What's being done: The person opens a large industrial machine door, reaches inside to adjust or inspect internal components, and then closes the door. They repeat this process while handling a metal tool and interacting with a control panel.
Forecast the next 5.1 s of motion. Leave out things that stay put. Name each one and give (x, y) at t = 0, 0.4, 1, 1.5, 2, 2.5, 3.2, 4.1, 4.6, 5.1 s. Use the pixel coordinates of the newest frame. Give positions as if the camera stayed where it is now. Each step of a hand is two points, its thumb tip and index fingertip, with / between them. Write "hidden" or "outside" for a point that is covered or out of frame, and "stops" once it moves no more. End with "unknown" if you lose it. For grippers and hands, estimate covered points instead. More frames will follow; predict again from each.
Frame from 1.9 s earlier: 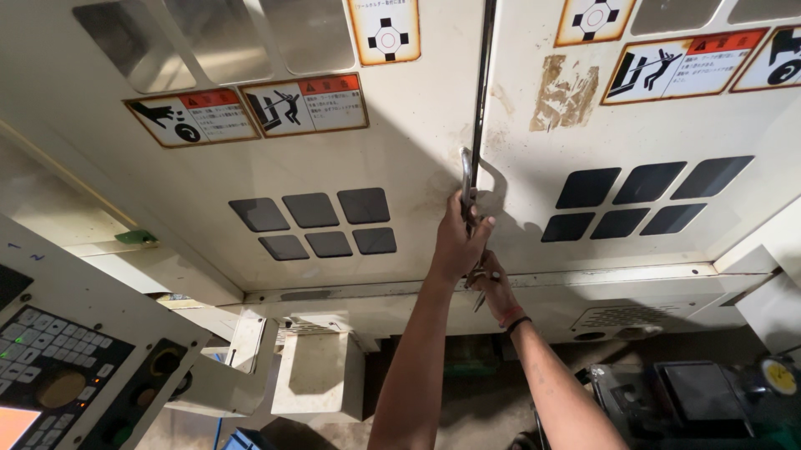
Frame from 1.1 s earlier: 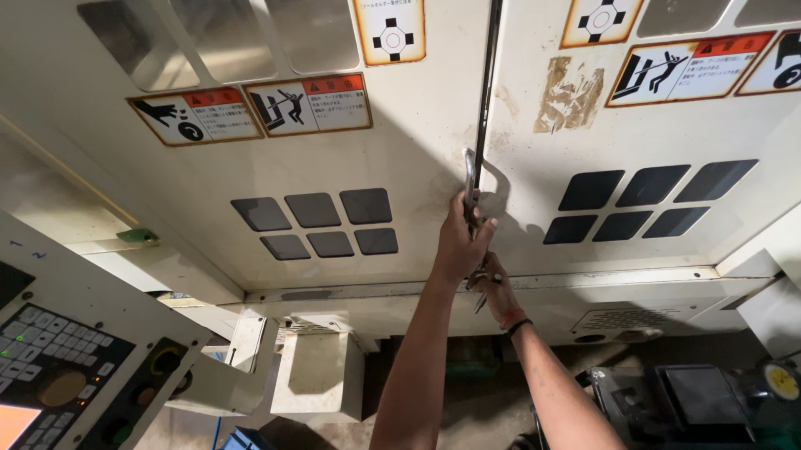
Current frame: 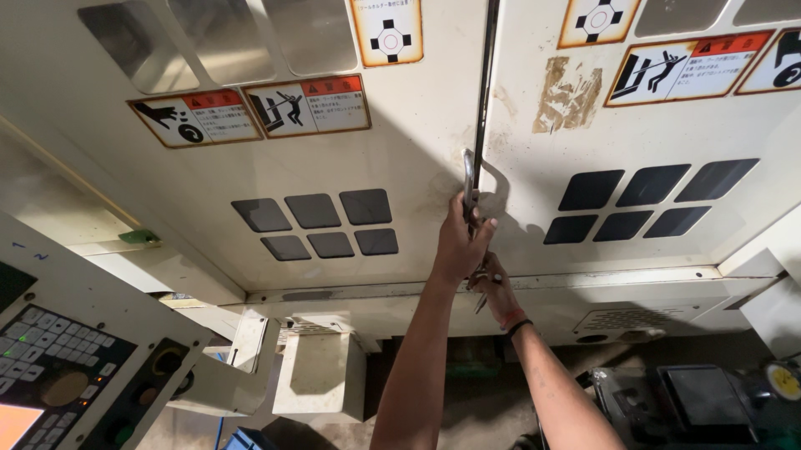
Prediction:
right hand: (478, 283)/(470, 258) (478, 283)/(471, 258) (477, 283)/(471, 255) (478, 286)/(470, 257) (477, 282)/(471, 254) (478, 285)/(470, 256) (477, 285)/(469, 257) (476, 283)/(470, 259) (478, 273)/(471, 252) (477, 276)/(474, 240)

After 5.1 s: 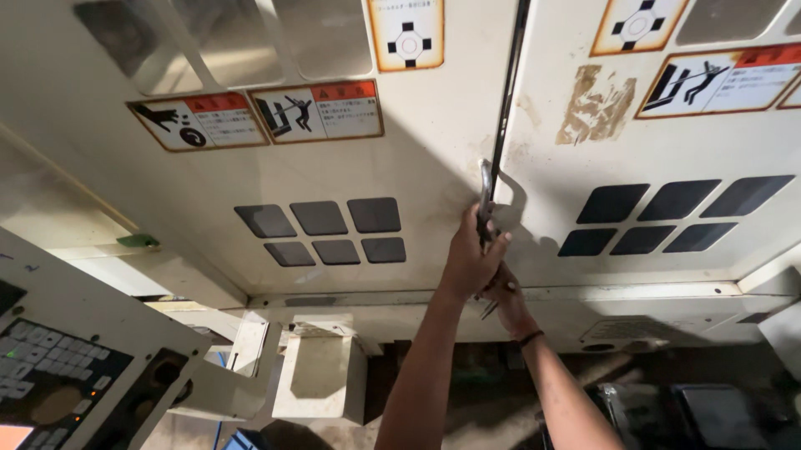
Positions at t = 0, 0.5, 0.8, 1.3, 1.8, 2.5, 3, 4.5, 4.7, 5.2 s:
cream sliding machine door with windows: (305, 167) (300, 165) (300, 167) (303, 164) (287, 161) (189, 160) (197, 162) (308, 163) stops
cream sliding machine door with tape residue: (683, 146) (677, 144) (675, 143) (680, 139) (736, 151) (739, 149) (731, 147) (681, 143) (697, 143) (719, 140)
metal hex keys: (492, 301) (492, 300) (493, 300) (495, 298) (532, 297) (591, 287) (570, 288) (503, 301) (511, 300) (523, 301)
left hand: (508, 235)/(489, 205) (504, 231)/(486, 202) (505, 227)/(485, 198) (501, 228)/(484, 201) (481, 230)/(469, 214) (376, 213)/(359, 210) (386, 215)/(362, 211) (501, 229)/(482, 205) stops
right hand: (485, 287)/(483, 250) (489, 289)/(491, 252) (488, 287)/(491, 249) (489, 289)/(482, 257) (529, 287)/(526, 271) (597, 281)/(599, 254) (578, 271)/(582, 262) (501, 297)/(497, 261) (512, 285)/(508, 260) (527, 294)/(523, 259)

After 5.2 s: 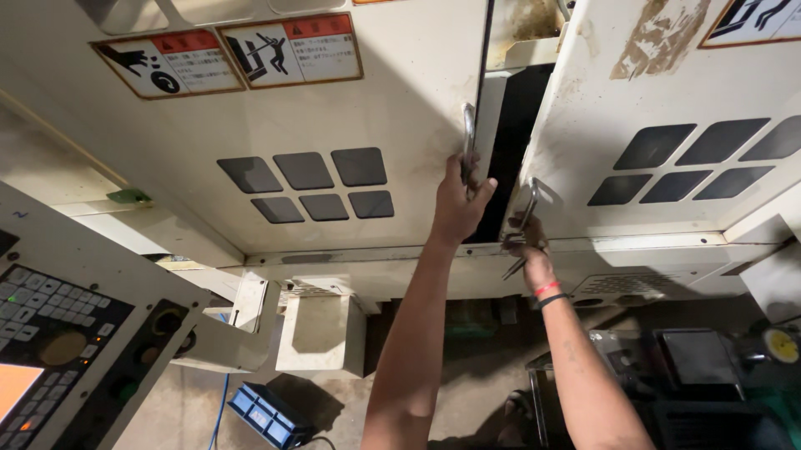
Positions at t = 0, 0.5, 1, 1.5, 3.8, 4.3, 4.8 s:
cream sliding machine door with windows: (287, 116) (288, 115) (288, 105) (308, 135) hidden hidden (334, 186)
cream sliding machine door with tape residue: (726, 80) (729, 79) (726, 76) (672, 144) (626, 206) (628, 206) (637, 200)
right hand: (520, 250)/(517, 215) (522, 251)/(521, 214) (526, 241)/(526, 209) (531, 245)/(530, 205) (533, 245)/(535, 201) stops

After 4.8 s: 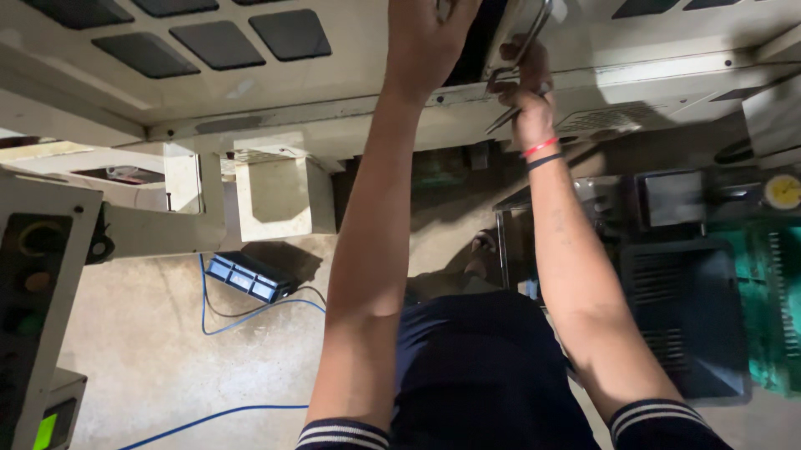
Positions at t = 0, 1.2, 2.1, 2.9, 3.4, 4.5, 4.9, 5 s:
cream sliding machine door with windows: (206, 40) outside outside outside outside outside outside outside
cream sliding machine door with tape residue: (657, 22) outside outside outside outside outside outside outside
metal hex keys: (507, 108) (513, 102) (500, 109) (491, 124) (489, 125) (497, 115) stops
left hand: outside outside (467, 5)/outside (447, 24)/outside (445, 28)/outside (466, 11)/outside stops
right hand: (513, 98)/(520, 36) (516, 98)/(525, 32) (502, 103)/(505, 52) (492, 115)/(489, 62) (490, 117)/(489, 63) (505, 110)/(505, 56) (505, 108)/(504, 50) (505, 106)/(505, 48)

